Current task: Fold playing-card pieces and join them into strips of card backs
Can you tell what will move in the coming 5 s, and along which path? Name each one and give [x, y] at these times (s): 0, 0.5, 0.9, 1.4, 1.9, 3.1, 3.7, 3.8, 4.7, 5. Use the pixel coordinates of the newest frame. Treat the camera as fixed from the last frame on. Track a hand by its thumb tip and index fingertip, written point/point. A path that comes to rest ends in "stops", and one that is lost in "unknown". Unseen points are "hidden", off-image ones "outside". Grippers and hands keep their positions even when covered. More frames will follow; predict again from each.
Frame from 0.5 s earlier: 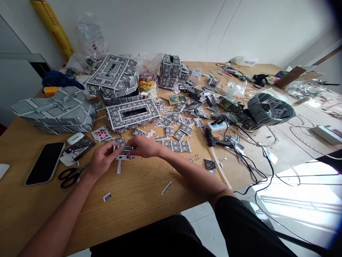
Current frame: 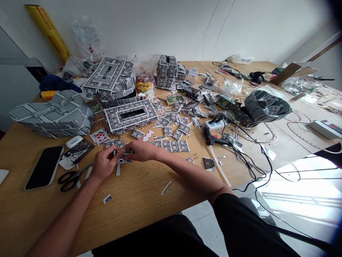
playing card with dark patterned back: hidden hidden hidden hidden hidden [170, 113] [122, 143] [121, 143] [117, 152] [113, 149]
left hand: [124, 151]/[122, 154] [125, 152]/[123, 158] [127, 156]/[125, 162] [123, 155]/[120, 163] [119, 154]/[116, 164] [121, 154]/[115, 164] [126, 159]/[124, 145] [125, 159]/[123, 145] [122, 157]/[118, 146] [118, 155]/[117, 158]
right hand: [125, 159]/[127, 156] [125, 160]/[126, 157] [150, 141]/[147, 138] [181, 120]/[181, 115] unknown

